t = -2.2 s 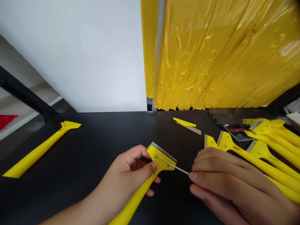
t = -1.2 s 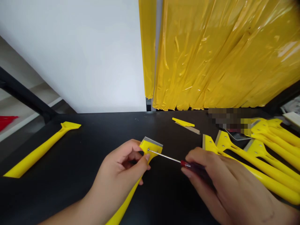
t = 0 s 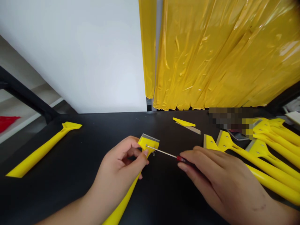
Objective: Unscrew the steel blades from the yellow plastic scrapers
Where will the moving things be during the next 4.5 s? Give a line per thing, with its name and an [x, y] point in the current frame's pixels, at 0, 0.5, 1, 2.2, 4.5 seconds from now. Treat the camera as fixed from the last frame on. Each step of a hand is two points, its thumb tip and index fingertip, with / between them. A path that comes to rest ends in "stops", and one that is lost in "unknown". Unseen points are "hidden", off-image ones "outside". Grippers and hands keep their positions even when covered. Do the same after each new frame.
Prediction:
yellow scraper with fitted blade: [131, 189] [132, 189] [131, 190] [129, 186] [199, 174]
yellow plastic scraper body: [45, 149] [45, 149] [45, 149] [45, 149] [93, 160]
small red-handled screwdriver: [180, 159] [181, 161] [180, 156] [177, 162] [178, 128]
left hand: [151, 153]/[146, 158] [150, 153]/[145, 159] [150, 152]/[145, 157] [146, 155]/[148, 158] [116, 140]/[114, 126]
right hand: [184, 162]/[181, 159] [185, 165]/[181, 159] [184, 163]/[181, 155] [176, 164]/[180, 179] [181, 140]/[174, 134]

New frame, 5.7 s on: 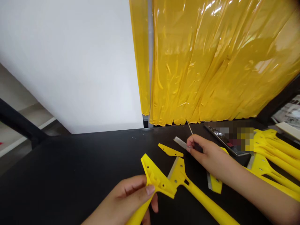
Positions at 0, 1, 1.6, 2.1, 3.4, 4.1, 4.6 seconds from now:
yellow plastic scraper body: hidden outside outside outside [120, 223] outside outside
small red-handled screwdriver: [194, 137] [177, 161] [171, 168] [173, 165] [167, 164] [170, 155] [173, 155]
steel scraper blade: [183, 144] [161, 176] [159, 186] [159, 190] [141, 166] [149, 174] [149, 175]
yellow plastic clamp plate: [170, 151] [170, 151] [170, 151] [170, 151] [161, 167] [165, 172] [166, 173]
right hand: [189, 148]/[190, 150] [165, 173]/[170, 177] [165, 195]/[169, 200] [168, 182]/[167, 189] [172, 180]/[160, 174] [170, 175]/[170, 176] [175, 171]/[166, 169]

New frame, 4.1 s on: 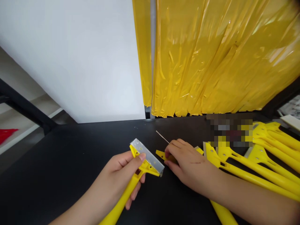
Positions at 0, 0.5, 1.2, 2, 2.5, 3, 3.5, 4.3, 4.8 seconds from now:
yellow plastic scraper body: [127, 193] [127, 192] [126, 193] [141, 203] [140, 204] [140, 203] [144, 209] [142, 203] [133, 189]
small red-handled screwdriver: [170, 143] [172, 143] [172, 144] [173, 150] [173, 149] [173, 150] [167, 154] [168, 165] [175, 149]
steel scraper blade: [149, 156] [148, 156] [147, 155] [160, 172] [162, 174] [154, 169] [160, 168] [159, 165] [157, 150]
yellow plastic clamp plate: [164, 156] [165, 157] [164, 152] [154, 164] [157, 168] [158, 168] [158, 175] [158, 177] [156, 158]
left hand: [148, 152]/[145, 173] [147, 152]/[145, 175] [146, 151]/[144, 175] [156, 165]/[155, 189] [160, 169]/[155, 192] [154, 165]/[157, 178] [164, 178]/[158, 190] [140, 183]/[160, 157] [150, 164]/[138, 142]
right hand: [169, 160]/[169, 160] [174, 156]/[165, 155] [167, 158]/[172, 160] [164, 169]/[159, 172] [162, 169]/[165, 170] [162, 168]/[172, 178] [156, 175]/[169, 178] [157, 185]/[170, 194] [165, 164]/[175, 173]

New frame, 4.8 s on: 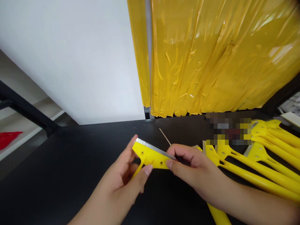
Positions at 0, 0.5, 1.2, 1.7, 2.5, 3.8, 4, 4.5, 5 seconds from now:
yellow plastic scraper body: [132, 187] [126, 193] [120, 198] [122, 200] [127, 203] [122, 198] stops
small red-handled screwdriver: [172, 148] [170, 145] [162, 160] [163, 150] [167, 163] [171, 141] [168, 144] [169, 152] [170, 153]
steel scraper blade: [156, 149] [141, 147] [136, 146] [139, 147] [140, 150] [136, 145] stops
yellow plastic clamp plate: [152, 157] [140, 155] [135, 154] [138, 156] [140, 159] [135, 152] stops
left hand: [148, 164]/[137, 142] [143, 154]/[142, 178] [140, 153]/[140, 178] [141, 156]/[140, 184] [146, 157]/[147, 176] [138, 152]/[138, 174] [141, 152]/[138, 173] [139, 153]/[137, 176] [139, 154]/[137, 176]
right hand: [163, 163]/[172, 172] [168, 154]/[156, 152] [164, 173]/[154, 171] [165, 169]/[162, 174] [166, 152]/[165, 169] [170, 141]/[168, 141] [168, 143]/[166, 145] [169, 150]/[166, 152] [171, 154]/[167, 156]

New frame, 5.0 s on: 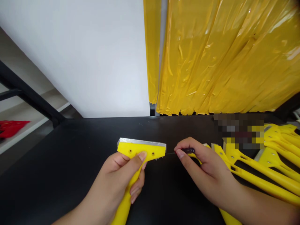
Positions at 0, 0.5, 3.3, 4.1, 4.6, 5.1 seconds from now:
yellow plastic scraper body: [127, 194] [128, 195] hidden [134, 199] [131, 197] [131, 195]
small red-handled screwdriver: [178, 152] [180, 152] hidden hidden [183, 177] [184, 173]
steel scraper blade: [142, 142] [144, 144] hidden [150, 151] [147, 147] [147, 146]
yellow plastic clamp plate: [142, 150] [143, 152] hidden [149, 160] [146, 154] [146, 154]

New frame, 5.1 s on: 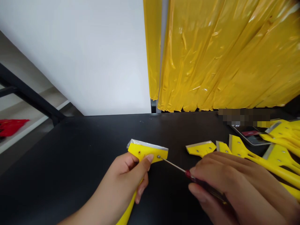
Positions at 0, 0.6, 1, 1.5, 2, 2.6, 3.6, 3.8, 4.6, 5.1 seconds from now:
yellow plastic scraper body: [133, 197] [134, 198] [134, 199] [134, 199] [131, 196] [130, 196] [127, 196] [125, 197] [125, 179] [127, 183]
small red-handled screwdriver: [190, 175] [189, 173] [191, 168] [189, 170] [186, 163] [185, 164] [183, 163] [182, 166] [201, 138] [199, 145]
steel scraper blade: [149, 144] [151, 146] [151, 147] [150, 146] [149, 144] [148, 144] [147, 142] [147, 142] [138, 128] [147, 132]
yellow plastic clamp plate: [148, 153] [150, 155] [150, 155] [150, 155] [147, 152] [147, 152] [146, 149] [146, 150] [137, 134] [146, 140]
small steel screw: [159, 157] [160, 159] [161, 159] [160, 158] [158, 157] [158, 156] [155, 153] [156, 154] [147, 135] [155, 144]
left hand: [153, 154]/[145, 182] [156, 155]/[145, 188] [156, 155]/[146, 188] [155, 155]/[145, 184] [153, 152]/[144, 181] [154, 152]/[144, 180] [151, 149]/[142, 174] [151, 151]/[140, 175] [136, 136]/[141, 140] [142, 140]/[151, 151]
right hand: [198, 179]/[201, 195] [195, 175]/[198, 181] [201, 170]/[190, 169] [192, 171]/[197, 178] [187, 168]/[195, 175] [188, 168]/[195, 176] [185, 166]/[192, 176] [185, 167]/[195, 181] [191, 167]/[171, 160] [176, 166]/[170, 166]

